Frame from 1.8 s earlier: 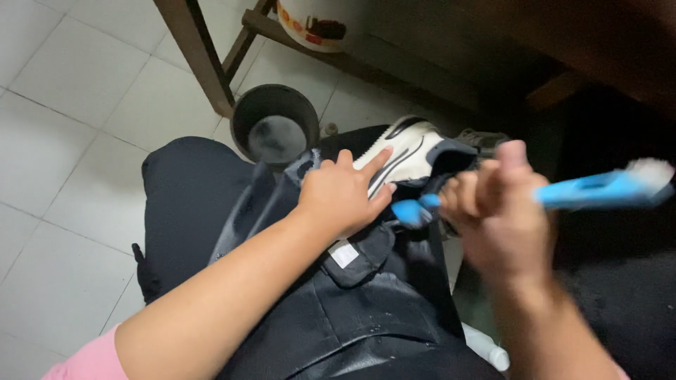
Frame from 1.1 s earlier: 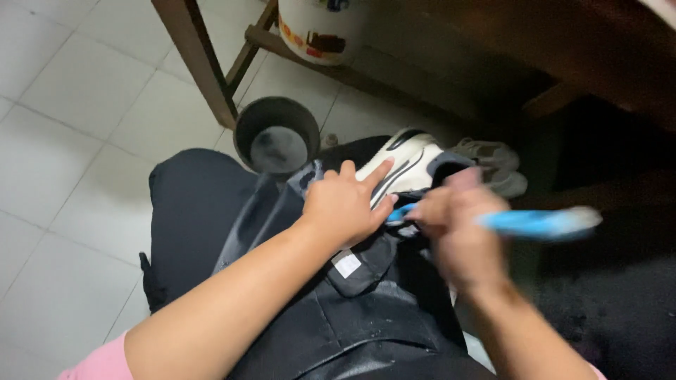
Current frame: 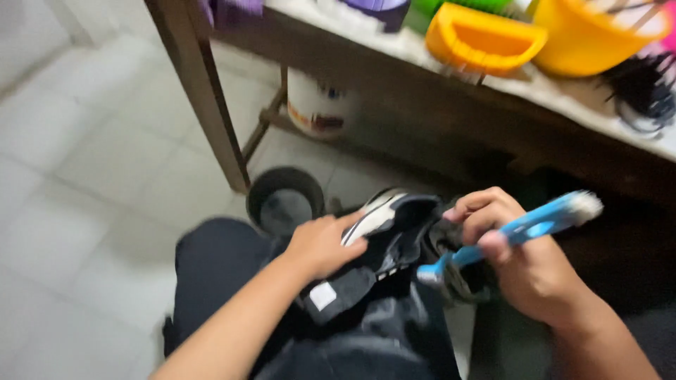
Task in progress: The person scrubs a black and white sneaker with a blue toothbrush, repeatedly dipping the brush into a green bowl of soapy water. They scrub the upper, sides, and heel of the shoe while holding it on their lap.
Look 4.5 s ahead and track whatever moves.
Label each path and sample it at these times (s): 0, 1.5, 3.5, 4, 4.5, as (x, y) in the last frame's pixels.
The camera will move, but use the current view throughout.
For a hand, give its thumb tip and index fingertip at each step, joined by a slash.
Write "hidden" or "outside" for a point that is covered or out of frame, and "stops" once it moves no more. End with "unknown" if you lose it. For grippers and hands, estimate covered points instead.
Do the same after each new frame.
black and white sneaker: (364, 251) (397, 225) (366, 304) stops
blue toothbrush: (509, 235) outside (453, 321) (431, 331) (429, 309)
left hand: (365, 243)/(364, 212) (408, 189)/(392, 187) (401, 271)/(365, 256) (395, 267)/(358, 258) (394, 267)/(362, 245)
right hand: (500, 238)/(478, 249) outside (436, 343)/(451, 352) (401, 318)/(411, 328) (415, 313)/(423, 332)

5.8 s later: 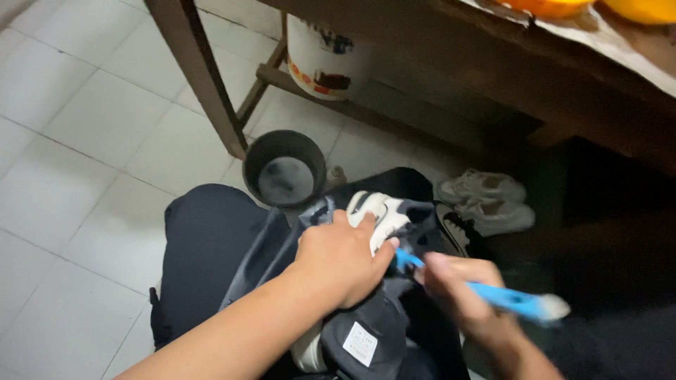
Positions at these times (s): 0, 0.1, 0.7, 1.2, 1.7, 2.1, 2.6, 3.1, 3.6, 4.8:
black and white sneaker: (364, 280) (367, 275) (368, 280) (369, 282) (366, 284) (370, 274) (374, 277) (372, 272) (374, 270) (432, 194)
blue toothbrush: (475, 287) (541, 254) (526, 264) (529, 257) (522, 274) (548, 264) (545, 251) (604, 225) (522, 235) outside
left hand: (396, 240)/(367, 212) (398, 242)/(369, 212) (390, 241)/(368, 210) (391, 244)/(367, 211) (386, 241)/(367, 213) (391, 241)/(371, 211) (393, 243)/(369, 208) (389, 239)/(367, 206) (387, 234)/(368, 205) (433, 120)/(451, 111)
right hand: (440, 250)/(432, 276) (503, 233)/(487, 264) (473, 233)/(501, 279) (491, 217)/(491, 275) (465, 241)/(499, 279) (514, 229)/(526, 282) (572, 207)/(531, 255) (627, 196)/(573, 231) (536, 203)/(506, 239) outside

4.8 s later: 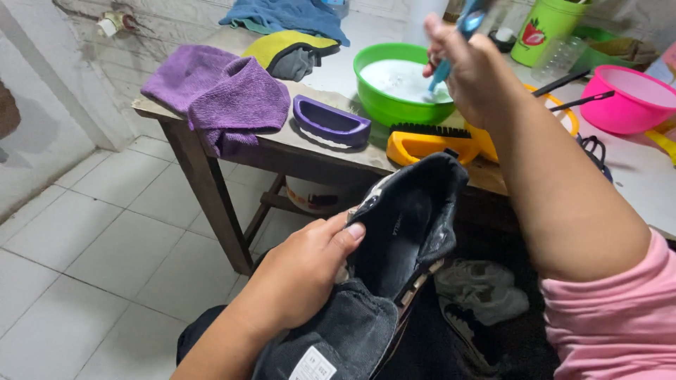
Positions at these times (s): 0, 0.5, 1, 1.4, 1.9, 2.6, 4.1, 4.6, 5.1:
black and white sneaker: (370, 269) (370, 329) (364, 355) (360, 358) (367, 357) (356, 355) (365, 349) (366, 350) (361, 348)
blue toothbrush: (454, 47) (529, 90) (472, 357) (514, 317) (515, 309) (545, 277) (539, 260) (508, 282) (527, 321)
left hand: (357, 229)/(377, 220) (363, 297)/(360, 279) (378, 335)/(360, 309) (367, 327)/(353, 305) (368, 328)/(357, 304) (350, 320)/(349, 300) (366, 326)/(356, 301) (368, 326)/(359, 302) (355, 320)/(353, 299)
right hand: (436, 24)/(433, 53) (560, 77)/(555, 110) (437, 333)/(443, 368) (506, 299)/(492, 339) (510, 286)/(503, 326) (574, 260)/(539, 299) (546, 263)/(518, 285) (508, 297)/(506, 300) (559, 282)/(532, 324)

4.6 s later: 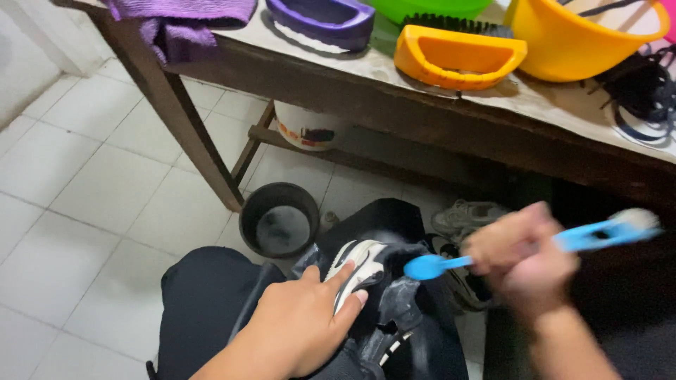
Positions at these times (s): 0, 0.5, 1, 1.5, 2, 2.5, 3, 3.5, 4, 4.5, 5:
black and white sneaker: (359, 315) (353, 312) (358, 310) (360, 320) (357, 317) (355, 316) (359, 318) (354, 317) (348, 315) (345, 315) (353, 314)
blue toothbrush: (533, 248) (551, 294) (580, 264) (456, 311) (448, 335) (510, 300) (509, 307) (502, 298) (533, 286) (582, 245) (534, 235)
left hand: (362, 292)/(352, 261) (347, 285)/(345, 257) (351, 286)/(347, 257) (375, 295)/(349, 262) (378, 288)/(351, 260) (377, 284)/(351, 257) (378, 284)/(352, 255) (366, 281)/(347, 254) (362, 282)/(347, 253) (357, 283)/(347, 252) (361, 291)/(353, 251)
right hand: (534, 267)/(527, 267) (602, 253)/(556, 296) (611, 256)/(555, 283) (436, 293)/(432, 313) (428, 299)/(426, 335) (476, 274)/(493, 324) (489, 269)/(482, 320) (503, 311)/(496, 311) (548, 279)/(529, 295) (579, 241)/(553, 262) (538, 239)/(525, 261)

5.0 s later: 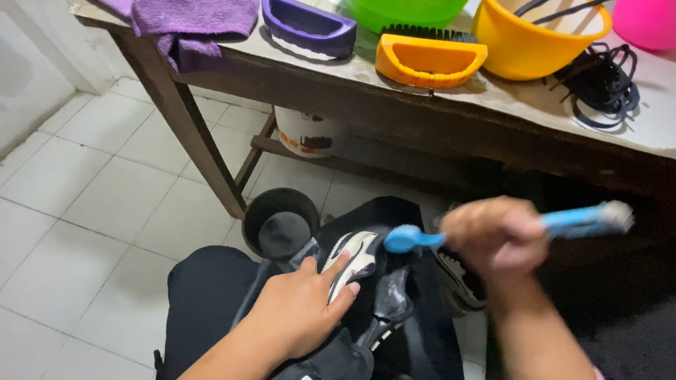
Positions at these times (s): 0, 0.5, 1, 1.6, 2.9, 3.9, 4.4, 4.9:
black and white sneaker: (349, 311) (332, 299) (322, 272) (327, 167) (366, 271) (363, 300) (372, 304) (363, 301)
blue toothbrush: (509, 230) (409, 279) (421, 271) outside hidden (423, 340) (493, 326) (514, 283)
left hand: (355, 288)/(349, 253) (351, 297)/(362, 272) (245, 267)/(321, 245) (266, 175)/(318, 147) (344, 293)/(342, 268) (390, 286)/(406, 262) (409, 274)/(408, 273) (405, 272)/(406, 270)
right hand: (511, 232)/(504, 255) (404, 295)/(394, 272) (375, 279)/(394, 293) outside (427, 338)/(429, 332) (404, 344)/(434, 347) (434, 317)/(426, 288) (437, 306)/(423, 291)

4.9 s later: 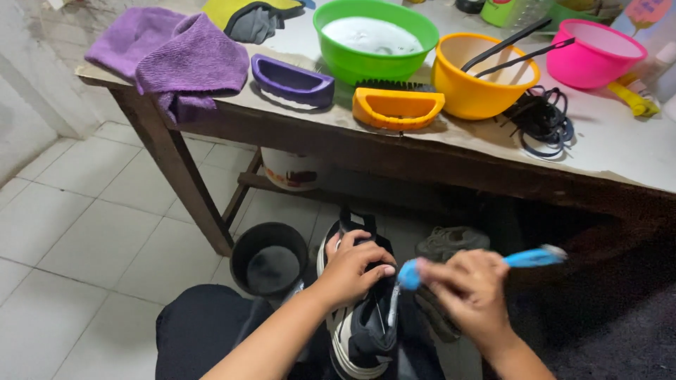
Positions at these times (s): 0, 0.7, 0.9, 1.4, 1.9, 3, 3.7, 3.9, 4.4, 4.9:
black and white sneaker: (357, 301) (352, 300) (352, 296) (350, 295) (350, 295) (353, 301) (352, 306) (350, 306) (351, 310) (327, 315)
blue toothbrush: (481, 266) (459, 252) (442, 259) (458, 291) (453, 299) (446, 264) (506, 230) (452, 258) (418, 307) (456, 332)
left hand: (392, 271)/(392, 270) (389, 269)/(387, 264) (390, 267)/(388, 262) (388, 267)/(388, 264) (390, 268)/(389, 264) (382, 263)/(390, 266) (386, 268)/(390, 271) (385, 268)/(388, 272) (347, 256)/(316, 224) (352, 263)/(364, 257)
right hand: (421, 295)/(408, 282) (421, 278)/(411, 272) (411, 285)/(398, 280) (401, 311)/(394, 307) (420, 298)/(414, 298) (418, 298)/(399, 292) (428, 260)/(421, 254) (413, 284)/(402, 280) (376, 302)/(378, 312) (406, 326)/(395, 318)

